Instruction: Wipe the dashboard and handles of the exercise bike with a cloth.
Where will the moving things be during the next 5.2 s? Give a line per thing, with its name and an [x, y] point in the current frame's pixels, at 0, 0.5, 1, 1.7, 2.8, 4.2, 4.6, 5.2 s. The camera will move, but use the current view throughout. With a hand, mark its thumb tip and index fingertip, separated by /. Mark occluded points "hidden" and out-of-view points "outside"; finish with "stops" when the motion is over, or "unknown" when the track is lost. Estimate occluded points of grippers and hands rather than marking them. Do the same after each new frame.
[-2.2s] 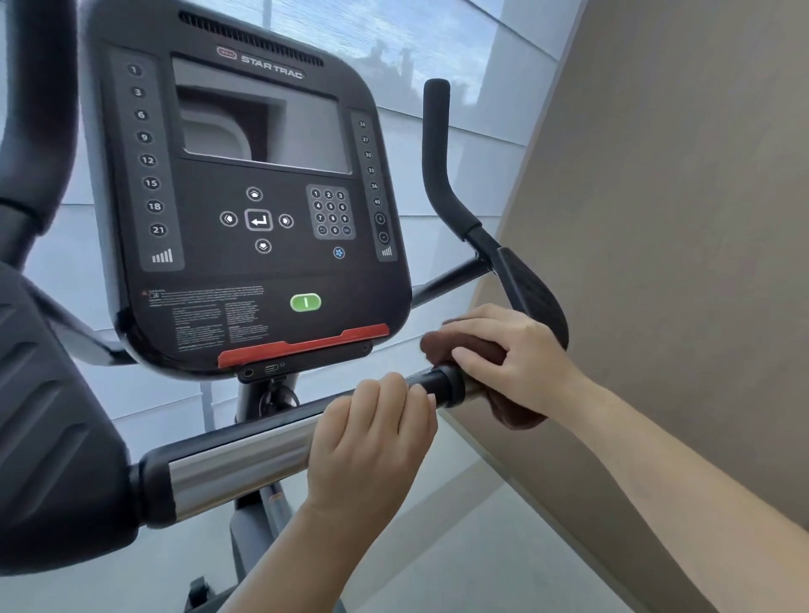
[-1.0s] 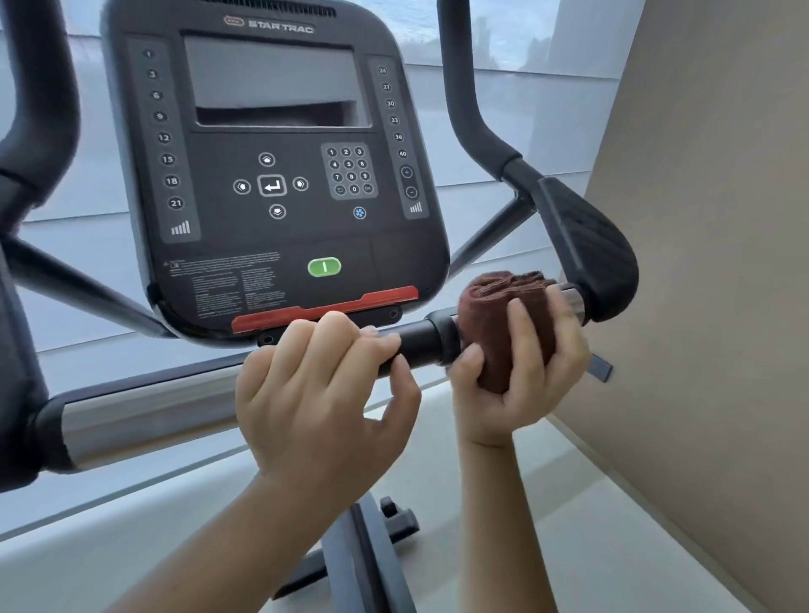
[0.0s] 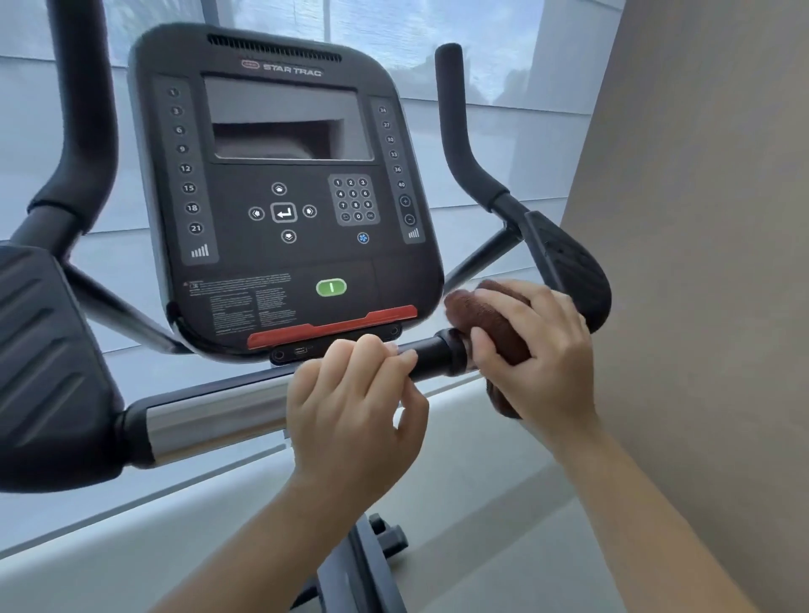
brown cloth: [499, 339] [452, 354] [343, 595] hidden hidden outside outside [586, 258]
left hand: [392, 357]/[400, 357] [336, 434]/[359, 421] [246, 604]/[264, 561] unknown
right hand: [481, 318]/[481, 289] [427, 339]/[448, 299] [314, 556]/[339, 485] unknown

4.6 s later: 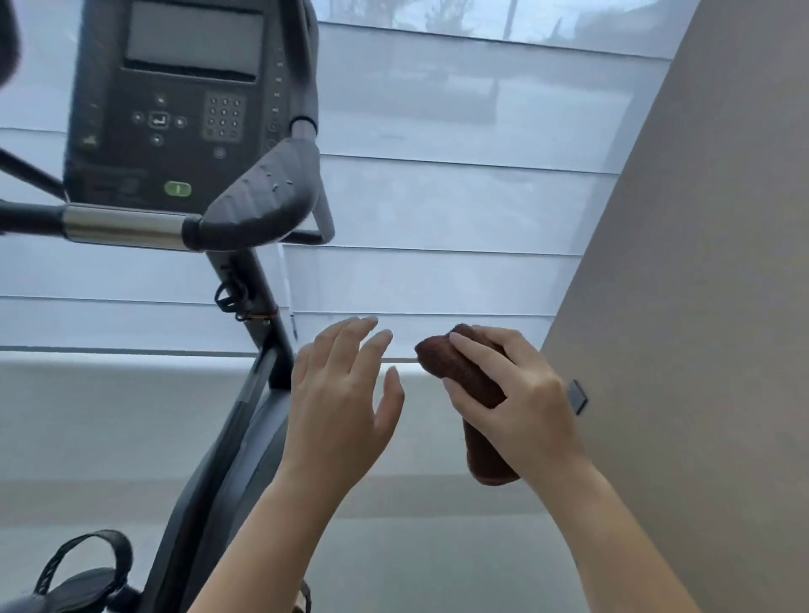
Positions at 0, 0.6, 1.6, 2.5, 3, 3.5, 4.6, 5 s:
brown cloth: [479, 389] [239, 174] [270, 195] [292, 177] [290, 151] [277, 194] [330, 147] [319, 150]
left hand: [387, 366]/[381, 339] [202, 234]/[184, 214] [195, 221]/[186, 218] [203, 231]/[188, 222] stops
right hand: [450, 376]/[454, 336] [201, 173]/[195, 144] [249, 187]/[235, 158] [267, 153]/[251, 116] [262, 158]/[250, 127] [255, 196]/[241, 167] [322, 131]/[324, 98] [306, 145]/[309, 111]

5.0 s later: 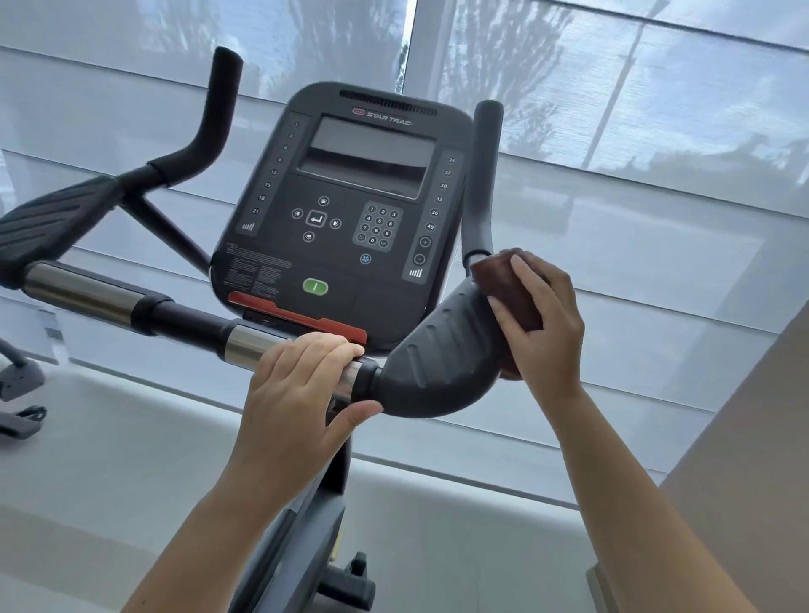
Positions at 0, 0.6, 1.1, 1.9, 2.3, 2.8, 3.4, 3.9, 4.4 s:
brown cloth: [513, 301] [514, 331] [474, 395] [426, 444] [532, 371] [532, 295] [528, 190] [513, 231] [506, 242]
left hand: [382, 384]/[350, 354] [382, 379]/[351, 356] [387, 387]/[352, 360] [372, 393]/[351, 358] [389, 368]/[354, 365] [467, 283]/[427, 297] [490, 252]/[489, 217] [492, 250]/[480, 221] [490, 247]/[482, 220]
right hand: [500, 292]/[514, 258] [485, 321]/[486, 283] [456, 371]/[489, 338] [403, 416]/[437, 369] [508, 351]/[529, 303] [508, 292]/[512, 251] [514, 182]/[521, 150] [496, 223]/[500, 192] [488, 237]/[494, 205]

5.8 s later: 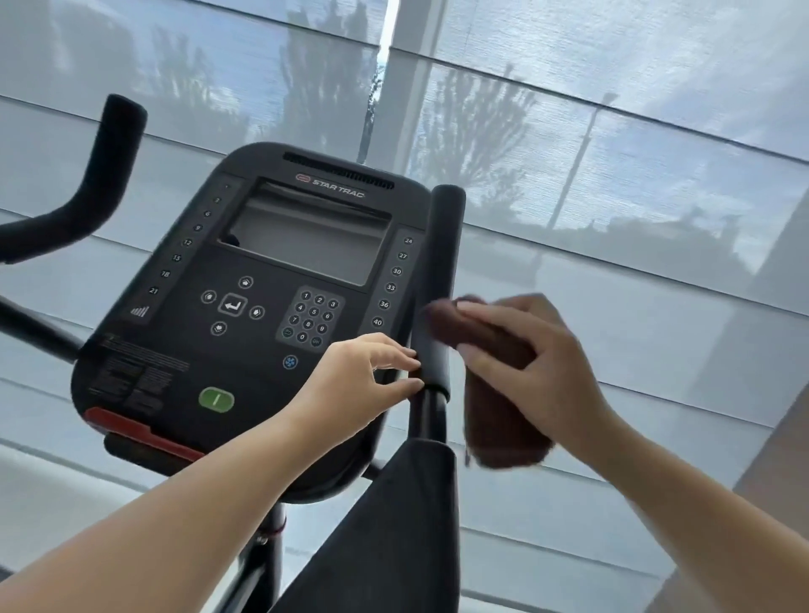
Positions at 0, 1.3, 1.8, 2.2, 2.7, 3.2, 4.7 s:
brown cloth: [496, 386] [486, 276] [482, 296] [466, 326] [499, 508] [486, 580] hidden
left hand: [420, 381]/[423, 362] [411, 384]/[415, 372] [408, 386]/[414, 373] [411, 385]/[415, 370] [414, 386]/[413, 371] [361, 611]/[353, 504] unknown
right hand: [456, 351]/[451, 306] [467, 260]/[473, 218] [455, 283]/[458, 241] [443, 315]/[447, 273] [451, 444]/[444, 404] [435, 504]/[434, 446] unknown

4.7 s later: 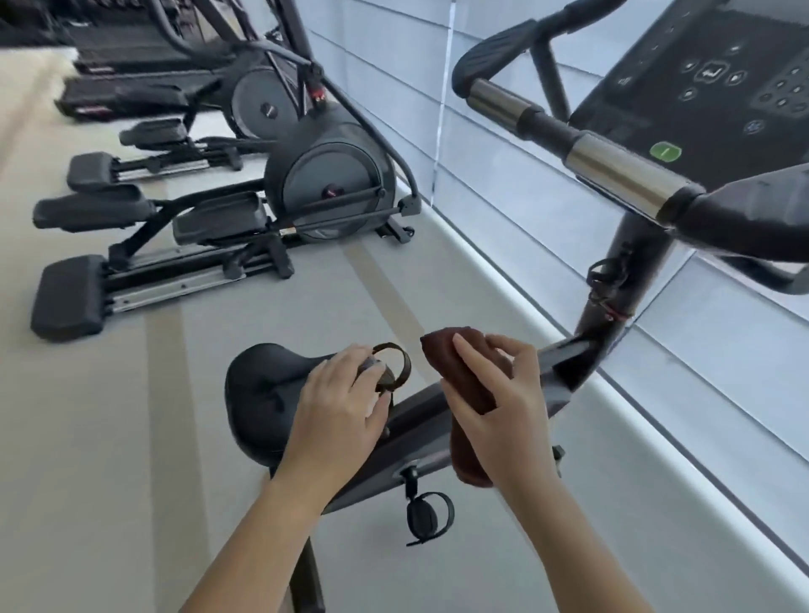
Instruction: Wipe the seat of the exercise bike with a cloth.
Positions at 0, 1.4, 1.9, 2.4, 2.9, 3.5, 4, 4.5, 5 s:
brown cloth: [468, 392] [275, 383] [296, 361] [309, 353] [322, 348] [310, 347] [323, 347] [368, 355] [358, 378]
left hand: [376, 401]/[375, 372] [269, 435]/[249, 357] [276, 435]/[250, 356] [278, 430]/[250, 353] [293, 421]/[256, 353] [303, 393]/[277, 362] [301, 390]/[278, 364] [301, 393]/[277, 363] [299, 397]/[277, 362]
right hand: [443, 383]/[453, 338] [264, 379]/[266, 362] [279, 355]/[271, 339] [286, 352]/[271, 338] [297, 349]/[288, 342] [281, 343]/[265, 332] [292, 347]/[277, 339] [340, 346]/[331, 339] [362, 357]/[379, 343]

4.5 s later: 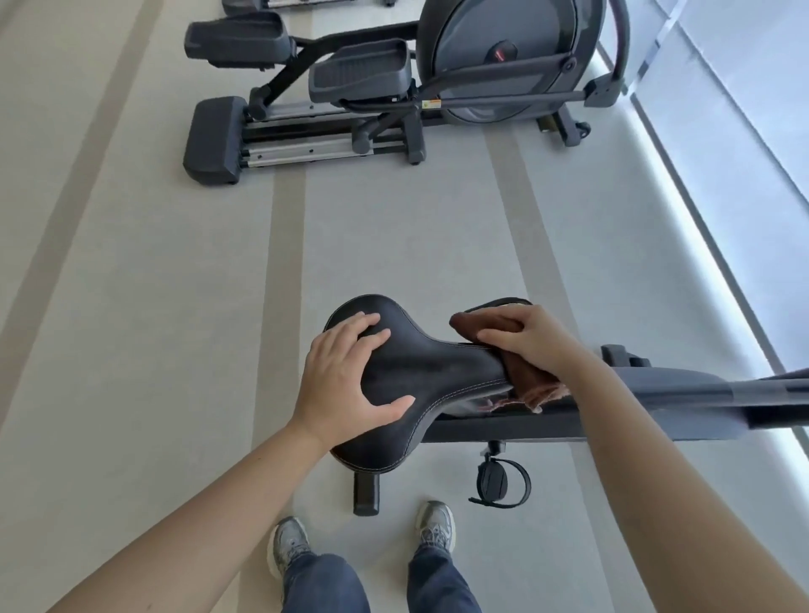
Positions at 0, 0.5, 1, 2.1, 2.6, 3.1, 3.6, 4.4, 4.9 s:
brown cloth: [516, 360] [492, 393] [399, 457] [369, 495] [349, 405] [404, 372] [413, 368] [368, 446] [349, 454]
left hand: [410, 394]/[388, 335] [407, 394]/[388, 334] [409, 393]/[388, 330] [353, 398]/[387, 332] [325, 369]/[396, 336] [327, 361]/[397, 335] [328, 360]/[398, 334] [322, 379]/[396, 335] [323, 377]/[398, 336]
right hand: [477, 332]/[467, 316] [508, 369]/[539, 353] [413, 427]/[438, 406] [377, 460]/[409, 435] [345, 395]/[374, 387] [397, 360]/[433, 355] [407, 357]/[441, 360] [381, 420]/[415, 402] [368, 441]/[402, 451]

